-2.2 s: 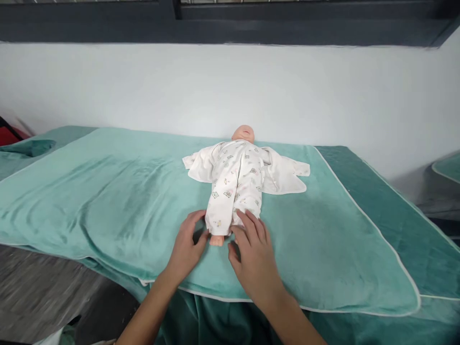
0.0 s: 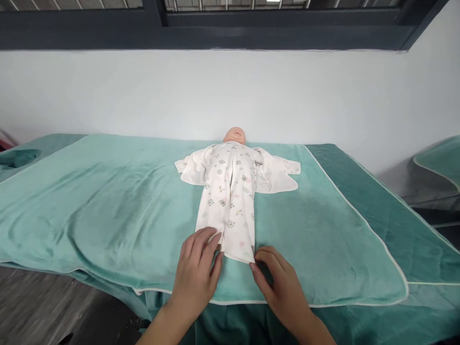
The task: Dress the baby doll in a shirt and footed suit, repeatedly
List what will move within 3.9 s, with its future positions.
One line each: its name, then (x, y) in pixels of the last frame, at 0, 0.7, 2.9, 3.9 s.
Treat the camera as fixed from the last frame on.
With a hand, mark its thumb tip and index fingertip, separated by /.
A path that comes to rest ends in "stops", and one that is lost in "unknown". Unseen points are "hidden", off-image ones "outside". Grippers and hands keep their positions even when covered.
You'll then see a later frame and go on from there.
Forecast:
left hand: (216, 252)/(223, 234) (205, 247)/(207, 246) (220, 181)/(222, 184) (191, 174)/(185, 172)
right hand: (255, 263)/(253, 262) (221, 245)/(215, 246) (254, 196)/(250, 196) (284, 178)/(289, 180)

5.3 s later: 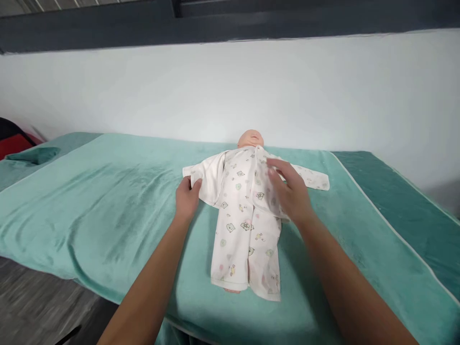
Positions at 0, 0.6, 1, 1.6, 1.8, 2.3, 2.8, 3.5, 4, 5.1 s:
white printed baby shirt: (255, 180) (248, 170) (246, 178) (248, 177) (247, 182) (252, 185) stops
left hand: (201, 179)/(199, 183) (252, 189)/(257, 190) (234, 190)/(237, 195) (226, 172)/(225, 184) (240, 146)/(243, 148) (251, 147)/(251, 150) (252, 146)/(251, 147) (253, 146)/(248, 142) (250, 151)/(250, 145) (242, 153)/(251, 150)
right hand: (269, 169)/(264, 163) (257, 166)/(253, 154) (253, 151)/(254, 156) (258, 148)/(259, 153) (252, 148)/(259, 152) (255, 143)/(255, 149) (254, 146)/(253, 148) (253, 152)/(249, 151) (253, 153)/(252, 151) (257, 155)/(250, 152)

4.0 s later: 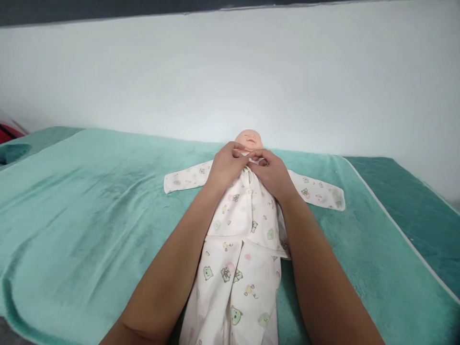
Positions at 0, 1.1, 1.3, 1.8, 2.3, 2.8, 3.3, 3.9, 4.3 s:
left hand: (246, 159)/(246, 150) (235, 161)/(247, 157) (234, 166)/(246, 160) (238, 172)/(245, 170) (238, 174)/(247, 172) (240, 177)/(248, 178) (240, 176)/(250, 171) (244, 171)/(245, 177) (244, 171)/(244, 177)
right hand: (249, 162)/(248, 159) (254, 164)/(245, 160) (247, 174)/(243, 161) (252, 185)/(251, 176) (256, 184)/(249, 176) (256, 184)/(245, 177) (257, 185)/(244, 179) stops

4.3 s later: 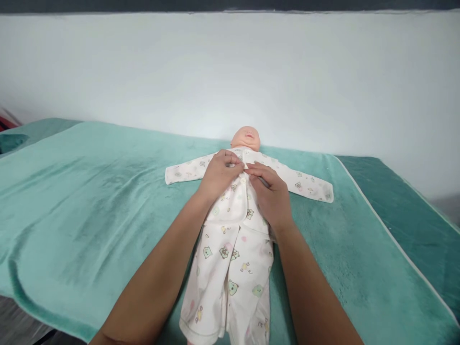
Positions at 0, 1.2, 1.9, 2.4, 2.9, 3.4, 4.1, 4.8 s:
left hand: (242, 164)/(243, 170) (243, 168)/(244, 170) (239, 168)/(247, 164) (244, 170)/(239, 182) (248, 183)/(243, 187) (248, 182)/(244, 186) (245, 180)/(244, 184) (249, 182)/(247, 186)
right hand: (253, 176)/(244, 172) (254, 176)/(246, 174) (256, 176)/(251, 174) (248, 187)/(252, 189) (243, 191)/(245, 194) (247, 195)/(246, 195) (257, 184)/(262, 190) (249, 186)/(253, 184)

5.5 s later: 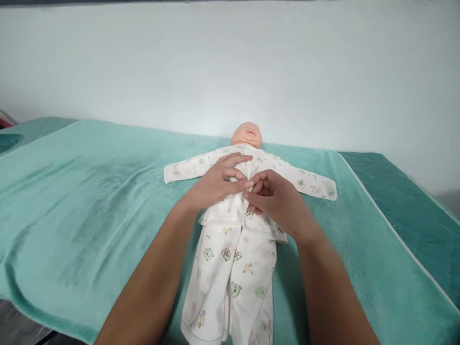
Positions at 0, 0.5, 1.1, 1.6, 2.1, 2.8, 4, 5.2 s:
left hand: (255, 183)/(248, 192) (251, 187)/(248, 193) (246, 190)/(248, 192) (251, 190)/(247, 195) (242, 169)/(243, 175) (246, 169)/(238, 188) (227, 163)/(234, 157) (226, 158)/(234, 155)
right hand: (244, 191)/(251, 186) (242, 194)/(248, 188) (241, 194)/(243, 189) (238, 194)/(245, 186) (262, 174)/(261, 176) (232, 224)/(229, 228) (206, 232)/(209, 226) (203, 219)/(197, 225)

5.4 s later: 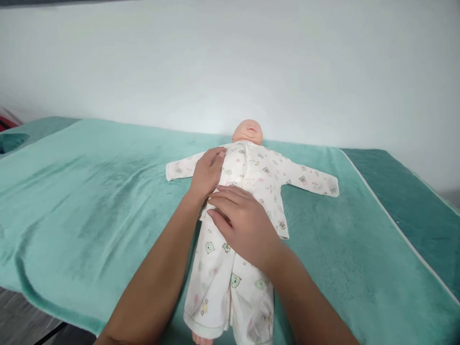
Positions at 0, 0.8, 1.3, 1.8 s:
left hand: (223, 152)/(229, 151) (170, 176)/(172, 163) (177, 168)/(175, 157) (168, 162)/(164, 149)
right hand: (213, 209)/(202, 209) (308, 192)/(316, 179) (330, 180)/(335, 176) (335, 182)/(339, 169)

